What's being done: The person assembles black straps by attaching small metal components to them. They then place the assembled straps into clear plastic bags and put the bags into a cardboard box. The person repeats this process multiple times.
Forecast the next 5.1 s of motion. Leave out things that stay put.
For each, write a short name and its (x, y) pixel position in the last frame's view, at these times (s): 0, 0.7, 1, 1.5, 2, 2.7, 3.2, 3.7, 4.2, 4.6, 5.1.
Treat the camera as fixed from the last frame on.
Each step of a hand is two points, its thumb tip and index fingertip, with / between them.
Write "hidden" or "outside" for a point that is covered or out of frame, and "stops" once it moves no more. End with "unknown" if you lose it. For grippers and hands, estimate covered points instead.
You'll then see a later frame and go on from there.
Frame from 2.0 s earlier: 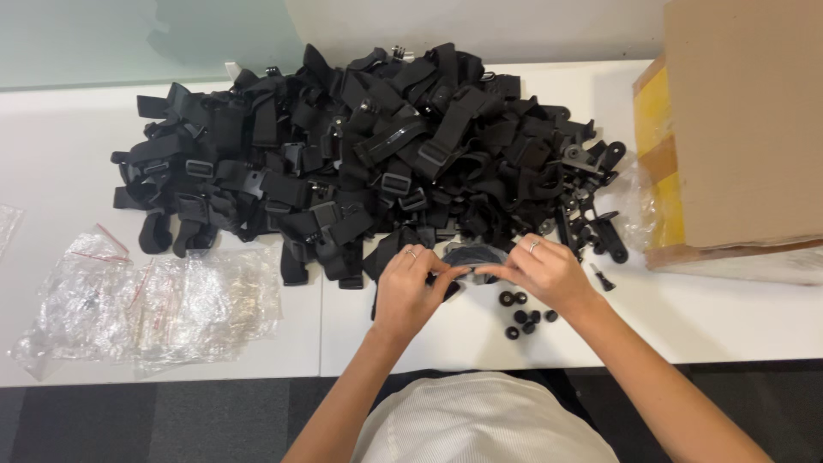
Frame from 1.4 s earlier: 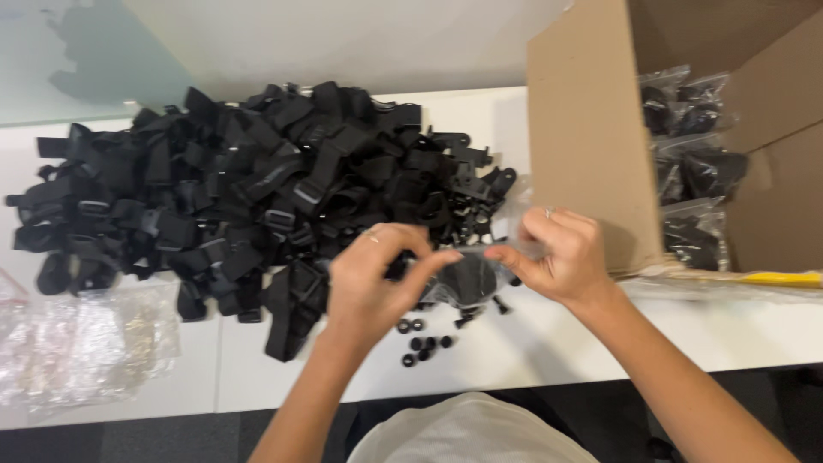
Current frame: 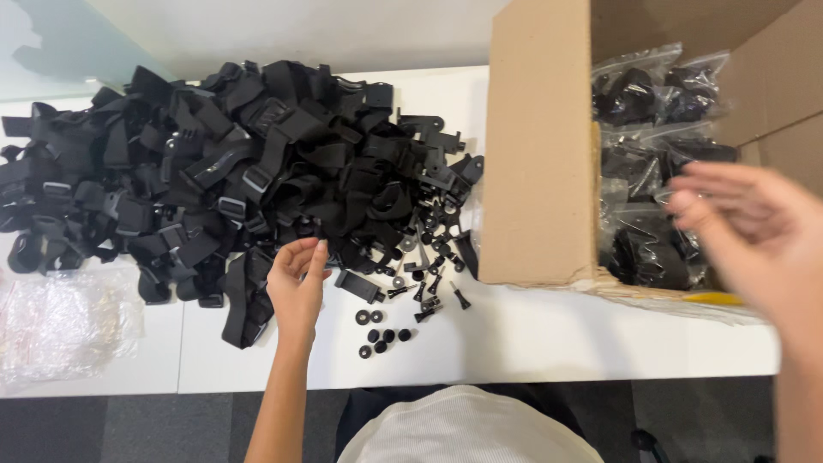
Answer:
black elastic strap with mount: hidden hidden hidden (114, 161) (188, 263) (278, 304) (251, 306) (262, 300) (289, 289) (306, 288) (306, 290)
black thumb screw with metal shaft: hidden hidden hidden hidden hidden hidden (401, 297) (407, 296) (388, 254) (326, 254) (324, 256)
left hand: (322, 244)/(317, 243) (178, 260)/(187, 252) (122, 222)/(114, 217) (137, 155)/(131, 159) (191, 277)/(197, 267) (266, 308)/(293, 306) (236, 301)/(253, 307) (298, 310)/(279, 300) (273, 279)/(287, 304) (291, 273)/(297, 308) (295, 273)/(297, 311)
right hand: (687, 209)/(698, 174) (301, 249)/(317, 185) (273, 242)/(287, 192) (252, 246)/(268, 210) (220, 231)/(222, 237) (287, 299)/(286, 283) (408, 329)/(399, 313) (408, 315)/(404, 303) (385, 264)/(391, 248) (345, 254)/(350, 248) (339, 263)/(343, 251)

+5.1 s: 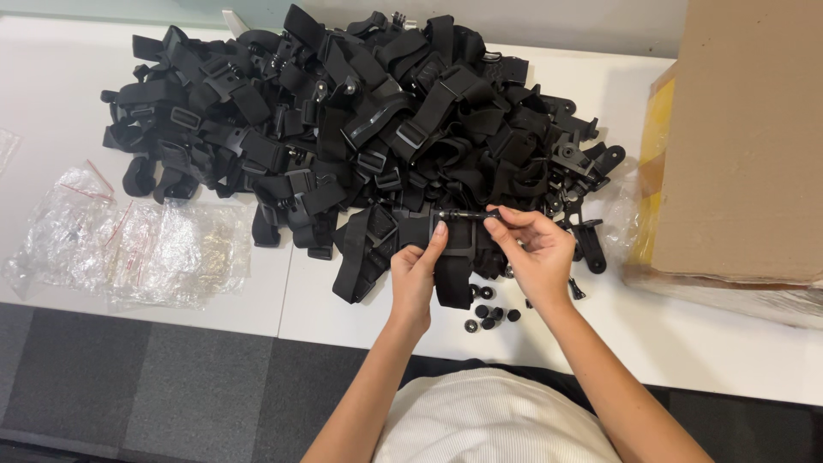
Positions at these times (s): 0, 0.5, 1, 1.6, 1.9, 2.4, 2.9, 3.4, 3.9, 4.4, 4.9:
black elastic strap with mount: (453, 247) (457, 251) (458, 252) (458, 254) (458, 253) (458, 254) (458, 253) (465, 255) (474, 246) (468, 258) (459, 253)
black thumb screw with metal shaft: (478, 215) (486, 221) (492, 226) (494, 227) (495, 228) (494, 227) (497, 227) (506, 234) (523, 231) (509, 226) (508, 234)
left hand: (444, 228)/(439, 267) (447, 228)/(443, 263) (454, 230)/(439, 265) (454, 230)/(448, 265) (455, 231)/(445, 266) (455, 234)/(447, 268) (458, 231)/(440, 270) (463, 235)/(446, 271) (481, 240)/(451, 276) (468, 238)/(462, 272) (474, 244)/(442, 281)
right hand: (493, 224)/(497, 212) (514, 220)/(510, 219) (509, 243)/(517, 211) (512, 216)/(503, 217) (511, 217)/(514, 229) (512, 230)/(516, 231) (509, 241)/(514, 228) (527, 219)/(515, 250) (545, 211)/(527, 247) (514, 237)/(514, 214) (526, 222)/(506, 252)

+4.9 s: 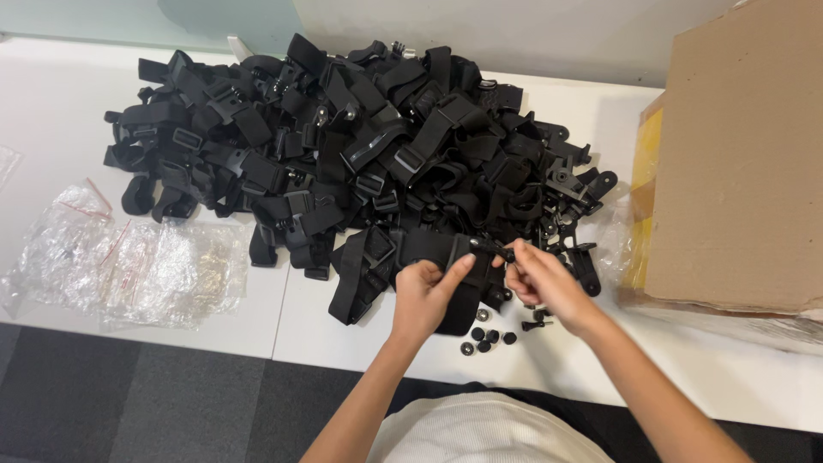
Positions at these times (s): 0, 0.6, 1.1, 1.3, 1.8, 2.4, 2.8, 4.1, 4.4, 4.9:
black elastic strap with mount: (455, 270) (445, 254) (487, 264) (485, 266) (474, 270) (483, 270) (475, 267) (473, 262) (465, 272) (442, 309)
left hand: (470, 261)/(439, 297) (464, 273)/(465, 268) (448, 262)/(412, 231) (465, 296)/(445, 276) (466, 284)/(436, 232) (466, 276)/(437, 237) (448, 265)/(440, 250) (473, 279)/(454, 247) (451, 274)/(440, 248) (422, 336)/(435, 318)
right hand: (520, 241)/(500, 270) (511, 253)/(508, 230) (530, 250)/(496, 228) (543, 246)/(488, 232) (479, 291)/(476, 239) (480, 282)/(473, 268) (486, 274)/(481, 246) (484, 289)/(462, 250) (467, 298)/(499, 238) (466, 281)/(441, 296)

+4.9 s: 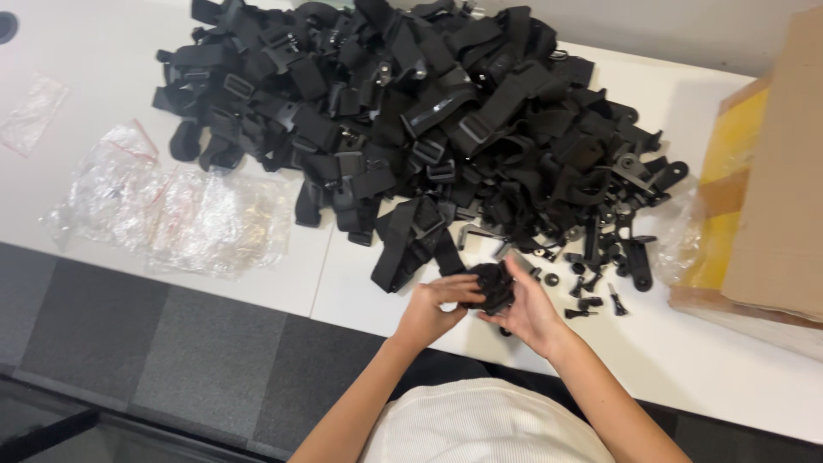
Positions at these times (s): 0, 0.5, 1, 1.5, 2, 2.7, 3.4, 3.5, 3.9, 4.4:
black elastic strap with mount: (489, 287) (466, 290) (444, 295) (455, 300) (455, 300) (455, 300) (455, 300) (455, 300) (464, 301) (469, 297)
clear plastic zip bag: hidden hidden hidden (252, 220) (262, 207) (382, 225) (462, 244) (459, 241) (432, 258) (425, 272)
left hand: (462, 312)/(480, 295) (431, 314)/(450, 312) (276, 253)/(239, 233) (254, 227)/(257, 216) (270, 243)/(263, 226) (405, 256)/(399, 241) (424, 248)/(423, 241) (415, 249)/(419, 245) (406, 263)/(419, 226) (397, 278)/(411, 248)
right hand: (514, 260)/(483, 274) (487, 288)/(494, 276) (441, 274)/(479, 238) (361, 257)/(381, 206) (318, 238)/(323, 211) (417, 260)/(421, 248) (503, 246)/(510, 244) (506, 245)/(514, 244) (460, 325)/(472, 273) (473, 309)/(475, 278)

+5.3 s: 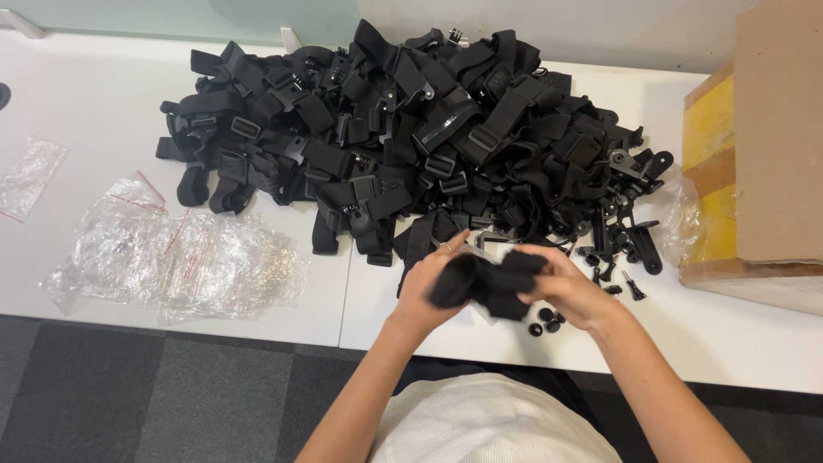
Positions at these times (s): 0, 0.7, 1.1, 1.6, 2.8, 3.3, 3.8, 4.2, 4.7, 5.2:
black elastic strap with mount: (489, 283) (478, 264) (475, 289) (482, 282) (490, 290) (491, 290) (485, 293) (483, 291) (488, 296) (488, 299)
clear plastic zip bag: (460, 257) (429, 251) (435, 254) (450, 269) (486, 284) (490, 288) (484, 290) (482, 288) (487, 292) (486, 295)
left hand: (464, 288)/(468, 261) (449, 290)/(447, 260) (446, 297)/(452, 254) (460, 305)/(474, 261) (481, 322)/(464, 293) (469, 291)/(469, 285) (448, 283)/(447, 262) (450, 274)/(441, 265) (462, 282)/(461, 278) (467, 285)/(463, 282)
right hand: (521, 290)/(508, 269) (474, 288)/(477, 244) (474, 308)/(464, 277) (468, 298)/(503, 242) (538, 289)/(523, 288) (542, 297)/(530, 287) (533, 282)/(530, 276) (525, 281)/(526, 269) (519, 274)/(521, 271) (513, 280)/(515, 278)

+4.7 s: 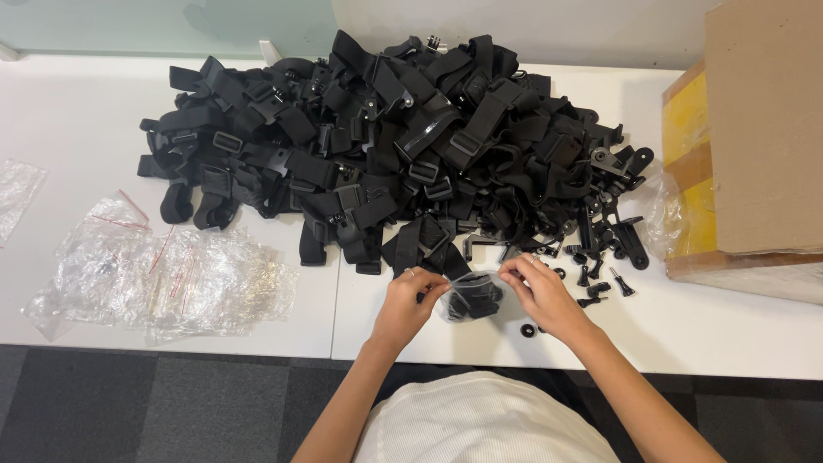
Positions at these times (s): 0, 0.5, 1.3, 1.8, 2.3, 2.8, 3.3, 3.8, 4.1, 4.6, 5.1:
black elastic strap with mount: (473, 300) (473, 303) (466, 308) (467, 310) (498, 302) (665, 258) (811, 200) outside (765, 104) hidden hidden
clear plastic zip bag: (472, 296) (471, 299) (466, 303) (467, 306) (498, 298) (664, 252) (803, 181) outside (771, 89) hidden hidden
left hand: (447, 287)/(446, 283) (451, 290)/(449, 287) (457, 288)/(451, 286) (458, 289)/(456, 287) (491, 290)/(479, 288) (658, 247)/(633, 245) (778, 110)/(791, 121) (606, 158)/(623, 171) (552, 173)/(569, 181) (486, 219)/(491, 221) (302, 279)/(275, 274)
right hand: (503, 277)/(505, 273) (497, 283)/(499, 280) (479, 291)/(479, 285) (470, 299)/(471, 290) (507, 293)/(516, 285) (670, 243)/(726, 236) (808, 232)/(747, 203) outside (762, 79)/(745, 98) outside (455, 217)/(440, 218)

